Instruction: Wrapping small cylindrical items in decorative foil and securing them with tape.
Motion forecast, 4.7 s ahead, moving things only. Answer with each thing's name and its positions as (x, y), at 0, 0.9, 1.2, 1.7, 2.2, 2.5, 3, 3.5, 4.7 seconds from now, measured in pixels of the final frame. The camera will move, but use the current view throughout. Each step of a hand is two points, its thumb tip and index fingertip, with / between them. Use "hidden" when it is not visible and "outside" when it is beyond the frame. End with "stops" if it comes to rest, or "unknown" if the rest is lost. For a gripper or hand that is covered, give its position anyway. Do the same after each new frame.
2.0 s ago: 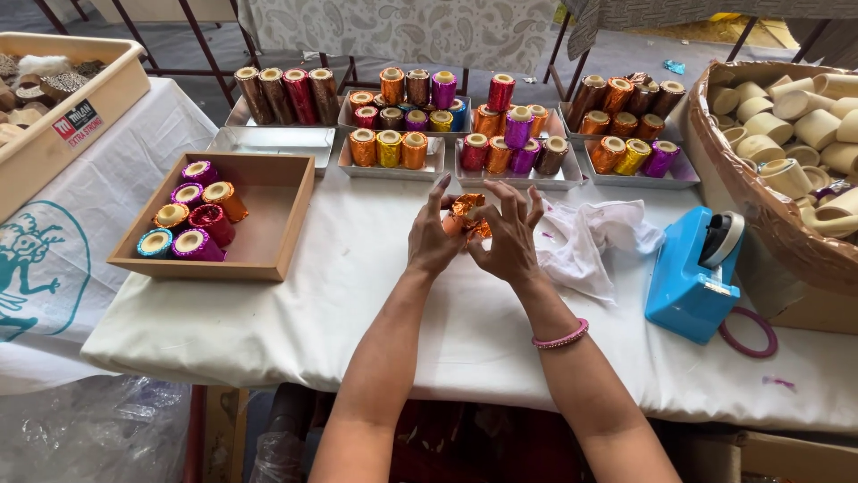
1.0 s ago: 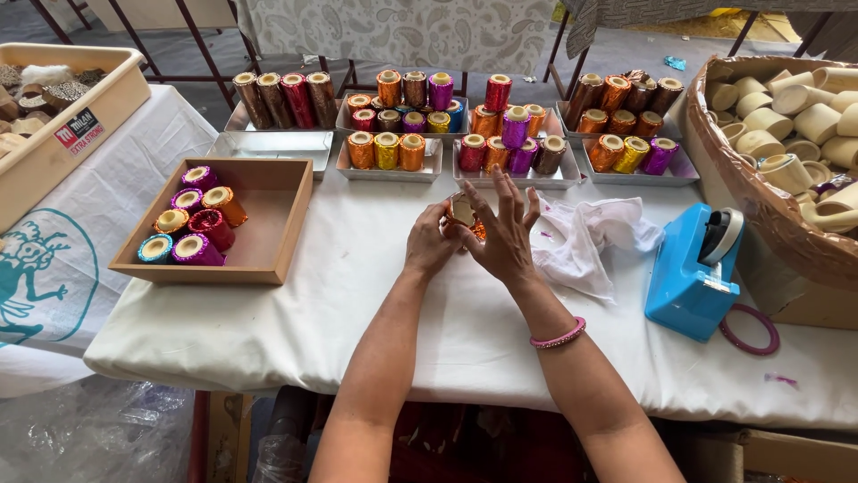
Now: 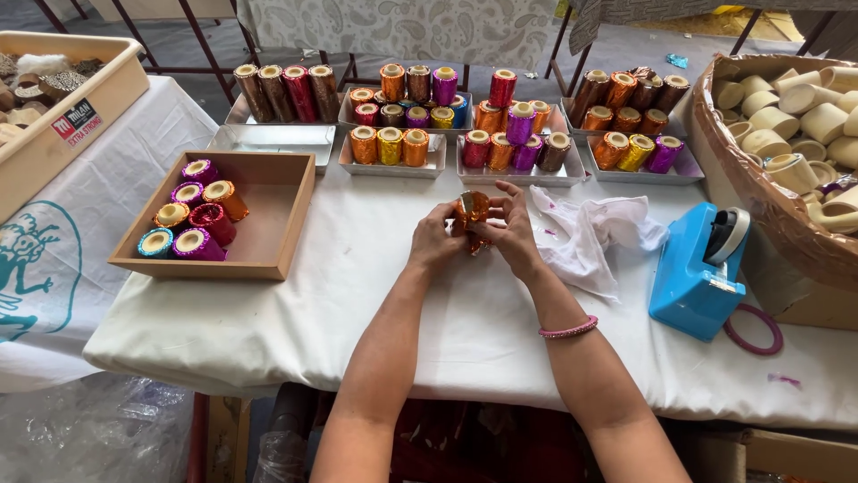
left hand: (471, 235)/(461, 205) (468, 224)/(469, 205) (466, 221)/(468, 205) (469, 223)/(452, 181) (458, 208)/(450, 185) (467, 215)/(451, 183) (472, 222)/(461, 188) (473, 219)/(459, 190) (472, 229)/(471, 194)
right hand: (472, 223)/(497, 182) (492, 218)/(491, 190) (486, 215)/(487, 196) (483, 216)/(488, 206) (482, 214)/(488, 208) (482, 213)/(489, 207) (481, 217)/(482, 212) stops

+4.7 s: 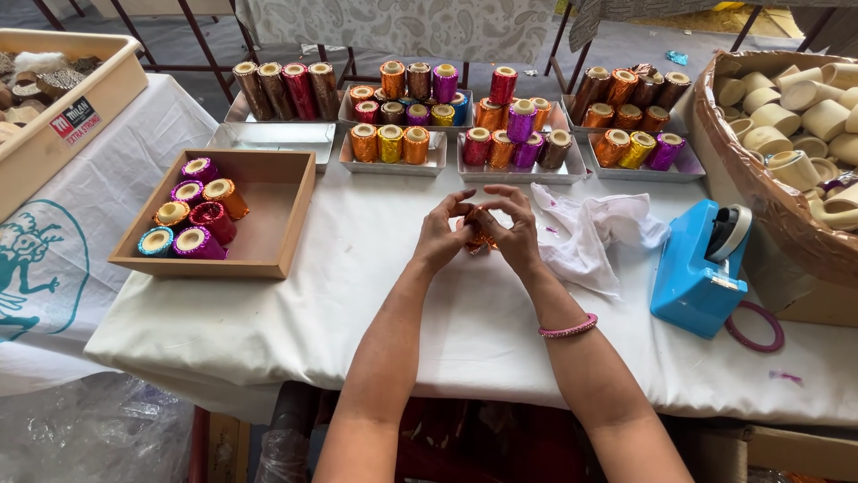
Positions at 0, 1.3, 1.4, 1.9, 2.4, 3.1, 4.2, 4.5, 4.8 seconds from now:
left hand: (472, 227)/(471, 191) (470, 221)/(476, 204) (470, 221)/(476, 206) (462, 221)/(470, 211) (458, 216)/(461, 208) (473, 233)/(475, 212) (475, 232)/(477, 213) (484, 229)/(483, 213) (487, 230)/(487, 213)
right hand: (477, 217)/(478, 209) (477, 219)/(473, 211) (477, 221)/(474, 212) (477, 227)/(470, 216) (471, 236)/(467, 218) (479, 229)/(478, 223) (552, 217)/(580, 190) (777, 251)/(844, 235) (762, 273)/(769, 275)

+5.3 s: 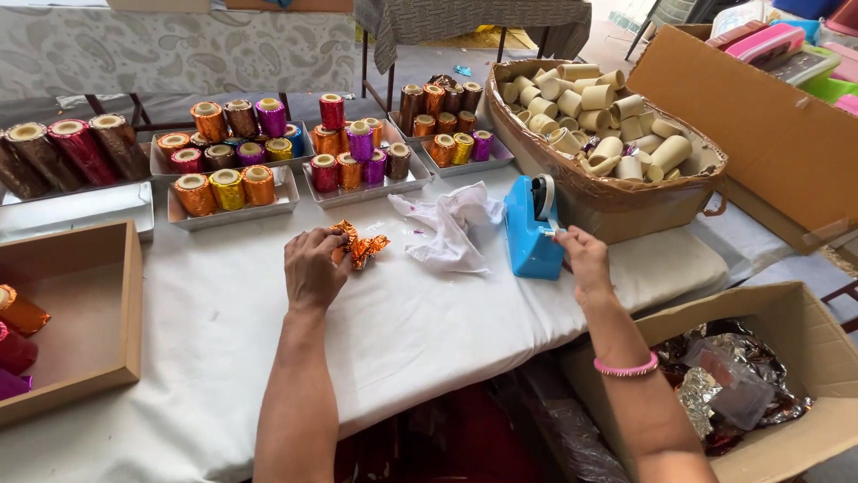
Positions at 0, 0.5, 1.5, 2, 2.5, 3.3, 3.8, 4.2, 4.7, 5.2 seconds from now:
small cylinder in orange foil wrapper: (353, 246) (354, 248) (340, 247) (338, 245) (336, 246) (330, 237) (313, 232) (312, 239) (319, 237) (334, 235)
piece of clear tape: (551, 235) (470, 274) hidden hidden hidden hidden hidden hidden hidden hidden
left hand: (349, 254)/(345, 238) (349, 253)/(344, 240) (344, 255)/(332, 209) (336, 258)/(326, 230) (345, 247)/(318, 236) (331, 257)/(304, 213) (315, 248)/(294, 218) (324, 245)/(288, 226) (312, 252)/(292, 222) (322, 249)/(307, 218)
right hand: (561, 232)/(555, 232) (487, 277)/(491, 276) (347, 245)/(359, 212) (348, 242)/(349, 218) (353, 256)/(349, 237) (341, 237)/(340, 221) (330, 244)/(346, 212) (319, 259)/(338, 233) (323, 259)/(323, 239) (331, 257)/(328, 233)

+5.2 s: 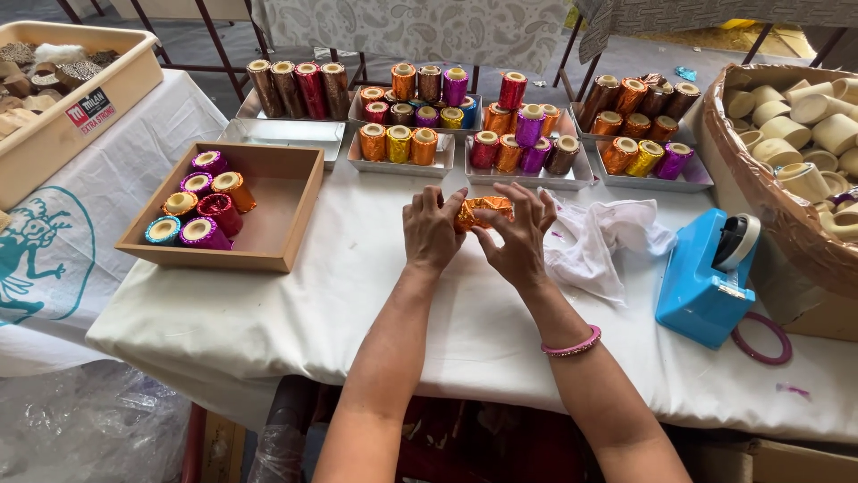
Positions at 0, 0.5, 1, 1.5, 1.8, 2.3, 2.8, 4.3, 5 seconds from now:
small cylinder in orange foil wrapper: (481, 212) (483, 216) (470, 198) (442, 185) (459, 191) (457, 187) (489, 215) (465, 217) (463, 205)
left hand: (466, 222)/(463, 189) (462, 212)/(470, 193) (452, 219)/(444, 186) (458, 212)/(423, 188) (468, 218)/(441, 187) (464, 215)/(439, 185) (492, 241)/(481, 211) (460, 224)/(455, 192) (469, 227)/(451, 189)
right hand: (473, 231)/(477, 208) (479, 223)/(482, 222) (551, 194)/(554, 199) (476, 258)/(482, 252) (470, 233)/(485, 203) (498, 217)/(511, 183) (491, 217)/(510, 192) (475, 237)/(481, 229) (472, 229)/(467, 215)

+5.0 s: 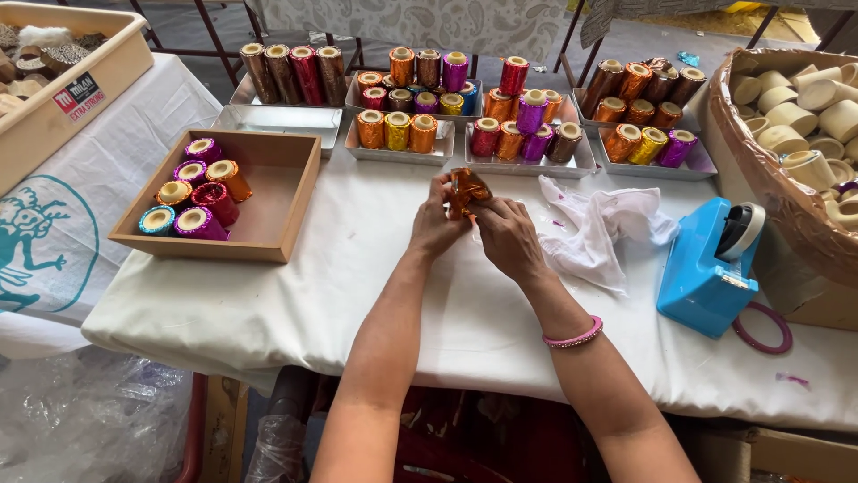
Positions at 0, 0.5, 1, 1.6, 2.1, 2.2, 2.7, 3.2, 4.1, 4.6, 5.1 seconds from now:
left hand: (472, 217)/(454, 178) (481, 219)/(462, 177) (476, 214)/(454, 184) (481, 212)/(454, 189) (481, 220)/(458, 193) (480, 221)/(457, 192) (479, 218)/(457, 194) (481, 223)/(458, 191) (481, 219)/(457, 184) (482, 218)/(470, 203) (478, 216)/(472, 202)
right hand: (476, 219)/(470, 205) (478, 225)/(472, 210) (482, 222)/(471, 206) (484, 225)/(475, 204) (486, 225)/(473, 203) (489, 218)/(475, 201) (479, 225)/(472, 202) (484, 219)/(478, 202) (479, 221)/(478, 200) (478, 220)/(485, 189) (477, 219)/(487, 183)

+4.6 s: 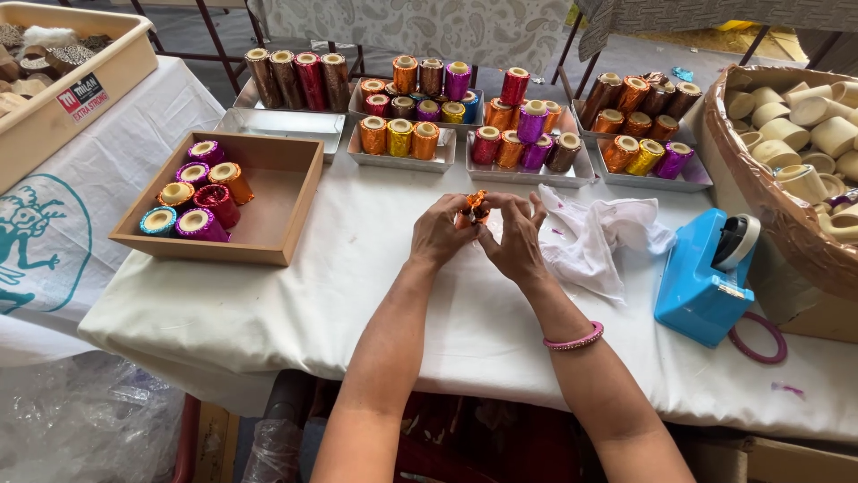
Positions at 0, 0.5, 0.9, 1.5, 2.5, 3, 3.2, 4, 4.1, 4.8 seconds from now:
right hand: (479, 228)/(486, 197) (478, 226)/(488, 192) (471, 216)/(478, 190) (477, 216)/(481, 208) (476, 218)/(476, 205) (477, 219)/(478, 212) (477, 218)/(475, 199) (477, 220)/(477, 213) stops

